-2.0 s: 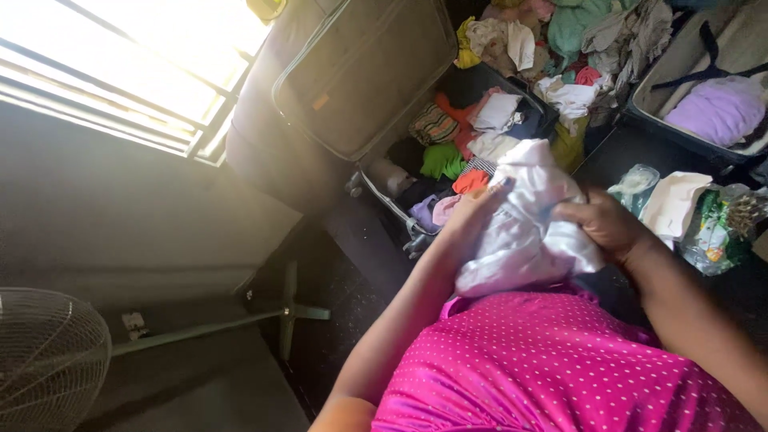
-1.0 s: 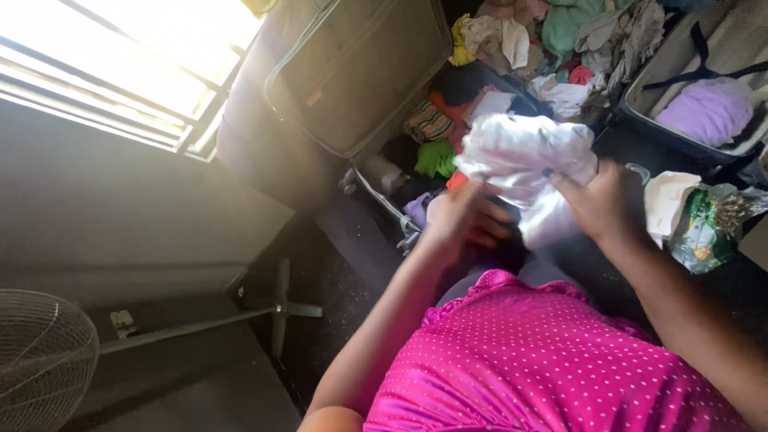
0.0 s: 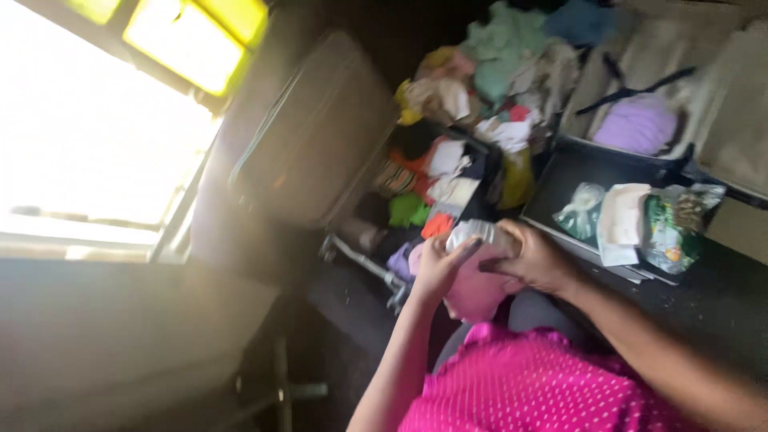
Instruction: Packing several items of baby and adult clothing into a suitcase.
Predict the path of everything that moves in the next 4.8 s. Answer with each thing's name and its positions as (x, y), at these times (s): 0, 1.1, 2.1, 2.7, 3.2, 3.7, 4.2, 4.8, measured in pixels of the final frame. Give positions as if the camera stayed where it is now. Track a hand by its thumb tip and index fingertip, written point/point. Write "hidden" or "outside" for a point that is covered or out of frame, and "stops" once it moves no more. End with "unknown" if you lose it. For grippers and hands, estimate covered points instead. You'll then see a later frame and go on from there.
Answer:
shiny white satin garment: (478, 270) (566, 136) (571, 129) stops
small white cloth: (438, 97) (438, 97) (438, 97) (411, 108) (410, 176) (387, 257) (441, 252) (434, 278)
left hand: (475, 245)/(475, 237) (506, 180)/(512, 181) (491, 179)/(495, 173) (449, 218)/(451, 212) (409, 198)/(428, 190) (405, 252)/(412, 235) (397, 249)/(408, 241) (419, 247)/(431, 234)
right hand: (484, 268)/(483, 240) (578, 156)/(609, 157) (552, 162)/(555, 154) (435, 138)/(434, 128) (450, 250)/(435, 247) (465, 225)/(452, 231) (486, 210)/(479, 199) (491, 236)/(485, 221)

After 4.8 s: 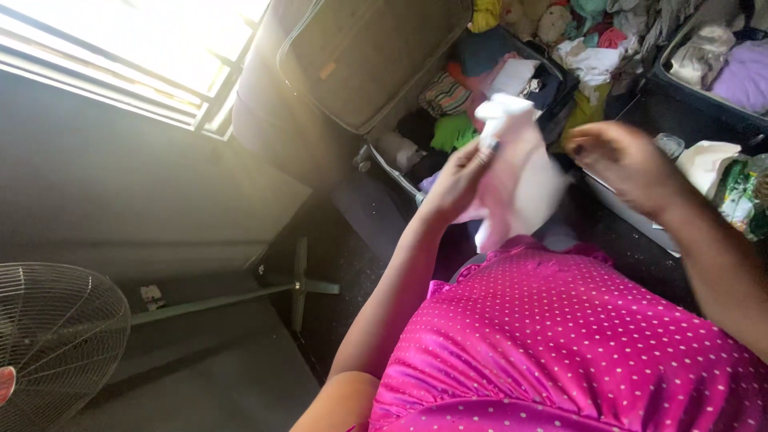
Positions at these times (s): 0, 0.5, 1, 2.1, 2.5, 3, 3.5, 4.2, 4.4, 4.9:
small white cloth: (514, 174) (555, 171) (546, 149) (581, 143) (509, 169) (505, 194) (473, 140) (452, 145) (454, 138) (459, 139)
white baby garment: (589, 62) (589, 62) (589, 62) (589, 62) (589, 62) (589, 62) (589, 62) (589, 62) (589, 62) (566, 83)
left hand: (490, 149)/(505, 141) (527, 173)/(537, 135) (551, 185)/(537, 141) (490, 159)/(498, 148) (483, 153)/(496, 148) (478, 162)/(496, 172) (454, 160)/(447, 162) (469, 175)/(463, 163) (467, 165)/(464, 169) (514, 169)/(521, 168)
right hand: (578, 154)/(572, 138) (578, 128)/(568, 125) (552, 134)/(542, 150) (595, 113)/(602, 114) (530, 148)/(518, 145) (510, 195)/(508, 178) (482, 149)/(488, 144) (470, 164)/(472, 155) (496, 125)/(493, 126) (572, 114)/(577, 110)

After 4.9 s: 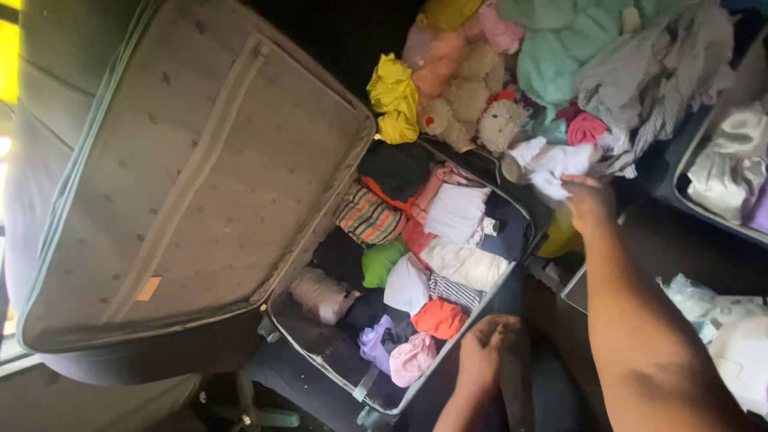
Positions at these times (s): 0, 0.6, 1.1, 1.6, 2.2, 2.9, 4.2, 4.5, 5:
white baby garment: (554, 166) (530, 372) outside outside hidden outside outside outside (718, 429)
left hand: (505, 328)/(515, 322) (480, 334)/(485, 321) outside outside unknown
right hand: (565, 191)/(570, 183) (565, 376)/(548, 348) outside outside outside outside outside outside (712, 400)/(685, 384)

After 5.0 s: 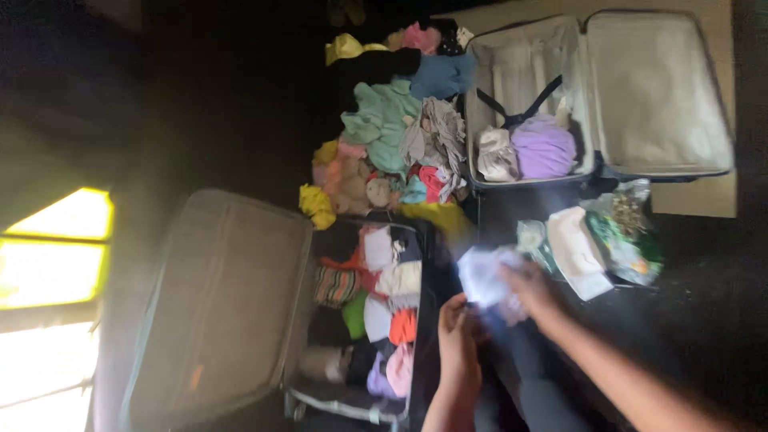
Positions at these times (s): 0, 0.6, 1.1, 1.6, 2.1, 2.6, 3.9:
white baby garment: (490, 278) (517, 177) (489, 169) stops
rolled pink garment: (352, 149) (352, 149) (352, 149) (329, 161) (342, 149) (327, 184) (305, 396)
left hand: (469, 306)/(467, 295) (455, 243)/(458, 241) (433, 236)/(435, 232) (394, 264)/(396, 260) (396, 279)/(399, 273) (370, 253)/(372, 253) (337, 389)/(314, 390)
right hand: (502, 272)/(499, 274) (530, 183)/(541, 170) (464, 168)/(466, 159) (350, 186)/(341, 177) (361, 162)/(358, 152) (368, 188)/(358, 184) (360, 389)/(350, 371)

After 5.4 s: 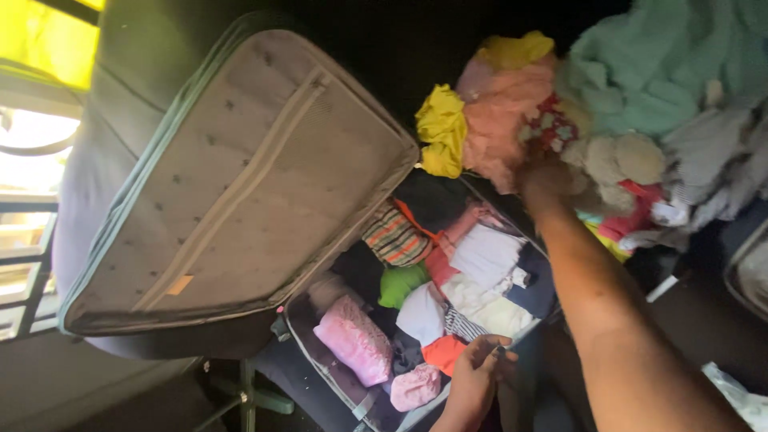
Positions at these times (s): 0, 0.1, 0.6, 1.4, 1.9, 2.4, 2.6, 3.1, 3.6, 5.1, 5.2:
beige teddy bear: (606, 168) (633, 182) stops
colorful floral garment: (548, 125) (551, 126) (591, 154) (532, 379) outside outside outside outside outside hidden outside
left hand: (501, 349)/(508, 344) (494, 347)/(501, 340) (496, 349)/(508, 342) (495, 354)/(511, 354) outside outside outside outside outside unknown
right hand: (525, 159)/(537, 151) (530, 165)/(536, 149) (616, 196)/(615, 163) outside outside unknown

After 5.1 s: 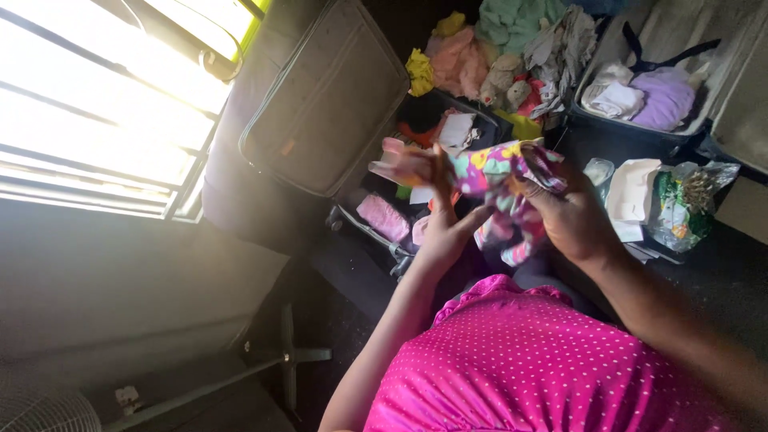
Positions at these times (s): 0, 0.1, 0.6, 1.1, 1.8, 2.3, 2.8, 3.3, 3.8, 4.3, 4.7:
colorful floral garment: (498, 186) (507, 193) (526, 208) (492, 210) (511, 154) (473, 191) (495, 204) (491, 221) (514, 220) (594, 113) (624, 76)
left hand: (486, 204)/(430, 150) (490, 225)/(478, 177) (512, 243)/(518, 229) (451, 193)/(472, 175) (474, 201)/(492, 194) (461, 205)/(447, 178) (492, 202)/(461, 171) (484, 195)/(474, 188) (498, 176)/(496, 172) (504, 147)/(503, 148) (504, 151)/(500, 151)
right hand: (520, 179)/(516, 157) (524, 172)/(515, 152) (557, 124)/(563, 94) (517, 229)/(486, 204) (519, 161)/(501, 151) (523, 183)/(533, 168) (533, 176)/(514, 172) (531, 195)/(547, 150) (518, 209)/(526, 174) (597, 110)/(615, 107) (620, 77)/(658, 64)

